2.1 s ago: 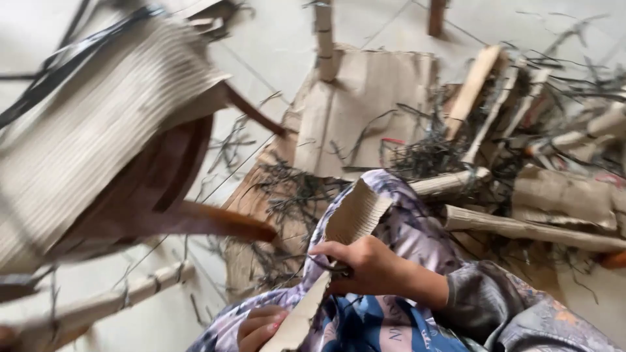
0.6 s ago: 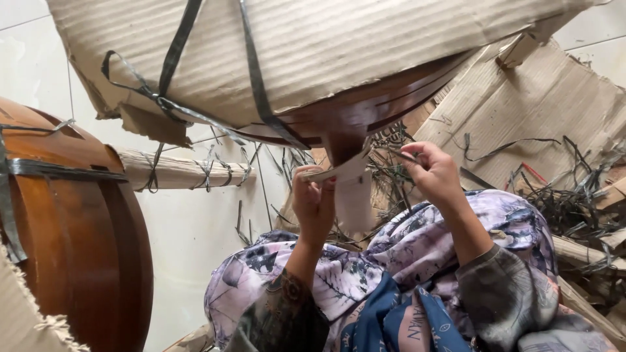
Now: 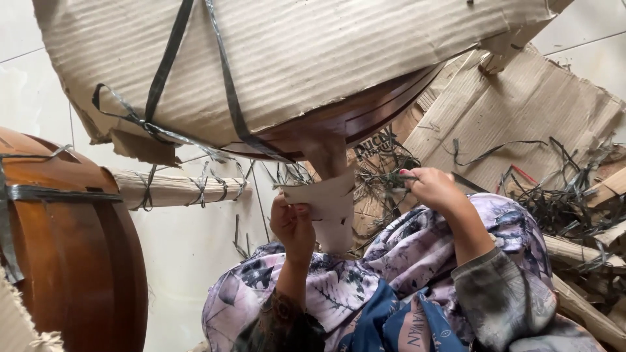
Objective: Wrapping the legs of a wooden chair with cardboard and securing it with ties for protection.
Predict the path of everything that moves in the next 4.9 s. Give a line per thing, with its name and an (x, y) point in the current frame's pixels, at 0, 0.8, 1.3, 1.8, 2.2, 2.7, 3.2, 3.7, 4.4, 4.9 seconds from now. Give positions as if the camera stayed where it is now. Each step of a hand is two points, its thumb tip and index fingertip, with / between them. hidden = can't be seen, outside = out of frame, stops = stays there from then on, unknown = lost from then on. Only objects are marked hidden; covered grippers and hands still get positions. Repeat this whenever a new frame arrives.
small cardboard wrapping strip: (331, 207) (309, 216) (334, 207) (337, 180) (340, 182) (339, 180) (333, 181) (325, 186) (328, 166) (327, 160)
black plastic tie: (406, 177) (413, 163) (405, 156) (375, 154) (356, 185) (351, 185) (289, 194) (289, 195) (339, 184) (335, 187)
left hand: (299, 205)/(301, 204) (270, 196)/(287, 204) (287, 192)/(291, 189) (310, 175)/(304, 179) (307, 166)/(304, 162) (316, 156)/(328, 161) (313, 163)/(306, 161) (297, 164)/(295, 160) (332, 184)/(335, 184) (332, 180)/(341, 169)
right hand: (408, 173)/(409, 188) (410, 169)/(413, 178) (401, 168)/(408, 165) (378, 151)/(378, 150) (361, 148)/(354, 138) (357, 150)/(351, 167) (353, 151)/(341, 147) (331, 166)/(349, 147) (346, 159)/(348, 149) (336, 192)/(328, 192)

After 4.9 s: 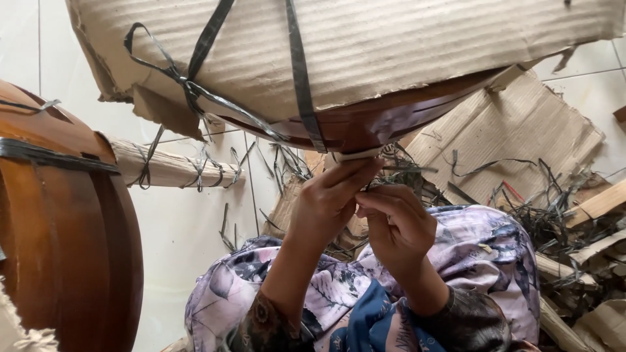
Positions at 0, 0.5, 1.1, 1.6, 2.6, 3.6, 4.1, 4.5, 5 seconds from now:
small cardboard wrapping strip: (354, 158) (358, 158) (355, 162) (357, 163) (349, 175) stops
black plastic tie: (368, 188) (369, 179) (367, 172) (377, 177) (342, 169) (345, 165) (349, 170) (352, 176) (334, 157)
left hand: (364, 180)/(377, 170) (363, 181)/(381, 171) (344, 192)/(366, 188) (354, 187)/(371, 186) (301, 148)/(324, 163) (331, 168)/(336, 167) (349, 178)/(341, 171) (345, 175)/(350, 172) (345, 173)/(332, 165)
right hand: (367, 194)/(360, 193) (385, 175)/(377, 172) (368, 166)/(368, 170) (378, 188)/(378, 178) (343, 208)/(332, 216) (368, 165)/(363, 174) (357, 204)/(338, 209) (351, 179)/(350, 164) (354, 164)/(342, 169)

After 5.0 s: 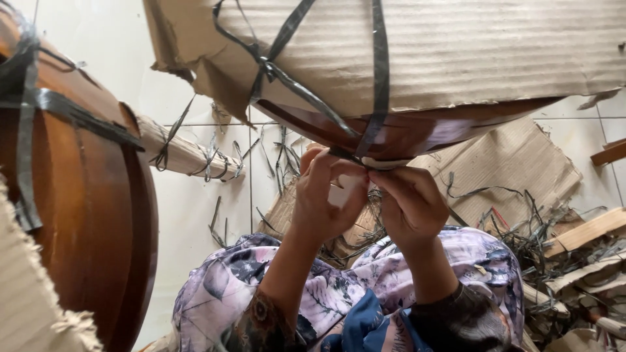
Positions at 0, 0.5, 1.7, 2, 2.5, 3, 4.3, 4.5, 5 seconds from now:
black plastic tie: (360, 162) (366, 170) (366, 170) (373, 170) stops
black plastic tie: hidden hidden hidden hidden (390, 198) (403, 192) (395, 164) (397, 168) (371, 163)
left hand: (370, 179)/(358, 170) (365, 176)/(342, 172) (346, 164)/(323, 174) (347, 213)/(333, 189) (334, 223)/(319, 197) (343, 198)/(329, 166) (350, 184)/(343, 147) (329, 164)/(327, 139) (338, 167)/(341, 162)
right hand: (382, 171)/(372, 174) (387, 175)/(374, 177) (388, 183)/(396, 177) (411, 196)/(417, 183) (394, 212)/(398, 204) (410, 185)/(406, 189) (398, 166)/(392, 165) (406, 163)/(397, 163) (396, 170)/(392, 177)

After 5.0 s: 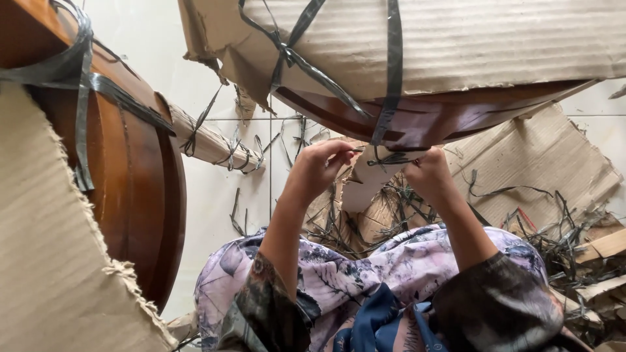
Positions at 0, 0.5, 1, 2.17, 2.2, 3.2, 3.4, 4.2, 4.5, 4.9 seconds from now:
black plastic tie: (386, 156) (393, 183) (381, 177) (375, 193) (375, 193) (376, 174) (374, 170) (378, 178) (378, 170) (376, 172)
left hand: (352, 160)/(355, 155) (383, 198)/(388, 198) (384, 188)/(393, 186) (366, 192)/(373, 200) (365, 192)/(372, 198) (333, 149)/(342, 164) (332, 145)/(342, 155) (365, 172)/(370, 172) (368, 179)/(375, 175) (367, 173)/(366, 169)
right hand: (412, 165)/(408, 172) (402, 190)/(396, 189) (393, 190)/(386, 183) (392, 183)/(383, 196) (392, 183)/(380, 197) (397, 190)/(395, 204) (391, 182)/(390, 192) (366, 201)/(370, 205) (364, 188)/(361, 186) (375, 176)/(369, 179)

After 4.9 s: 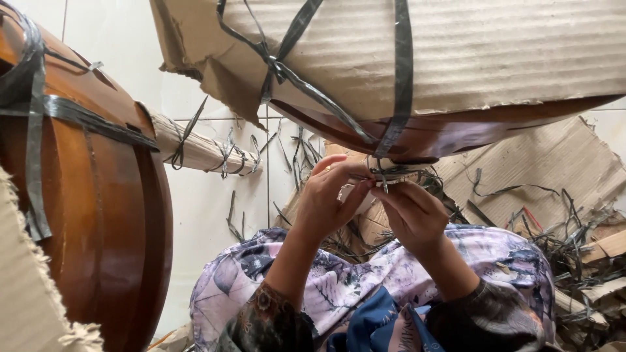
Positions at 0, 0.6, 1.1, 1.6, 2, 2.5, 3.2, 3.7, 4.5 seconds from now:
black plastic tie: hidden hidden hidden hidden hidden hidden hidden (425, 196) (398, 231)
left hand: (372, 184)/(371, 179) (367, 191)/(362, 173) (368, 195)/(347, 163) (354, 175)/(344, 164) (365, 243)/(359, 234) (361, 242)/(356, 222) (351, 228)/(346, 209) (347, 224)/(341, 206) (388, 318)/(398, 280)
right hand: (381, 189)/(375, 192) (384, 185)/(375, 186) (380, 189)/(376, 191) (404, 200)/(410, 210) (449, 213)/(448, 201) (448, 197)/(440, 198) (412, 208)/(414, 205) (432, 192)/(427, 186) (410, 231)/(400, 226)

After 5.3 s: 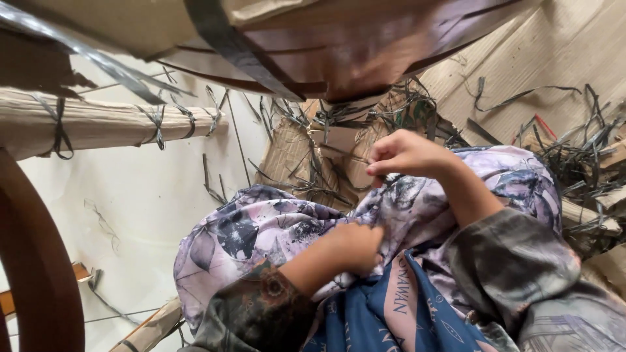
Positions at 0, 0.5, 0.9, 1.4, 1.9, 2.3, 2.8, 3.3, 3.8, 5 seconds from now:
black plastic tie: (372, 172) (381, 162) (349, 160) (428, 97) (353, 118) (358, 115) (345, 117) (342, 119) (338, 140) (333, 151)
left hand: (382, 259)/(378, 228) (392, 174)/(392, 145) (322, 154)/(337, 156) (297, 147)/(296, 136) (318, 121)/(313, 105) (320, 122)/(296, 85) (324, 119)/(323, 94) (319, 120)/(320, 117) (328, 164)/(328, 161) (328, 159)/(328, 156)
right hand: (369, 174)/(371, 174) (385, 169)/(386, 170) (390, 167)/(392, 171) (445, 109)/(441, 112) (361, 124)/(358, 129) (367, 112)/(363, 124) (359, 113)/(349, 117) (363, 123)/(367, 122) (354, 141)/(351, 141) (332, 157)/(332, 156)

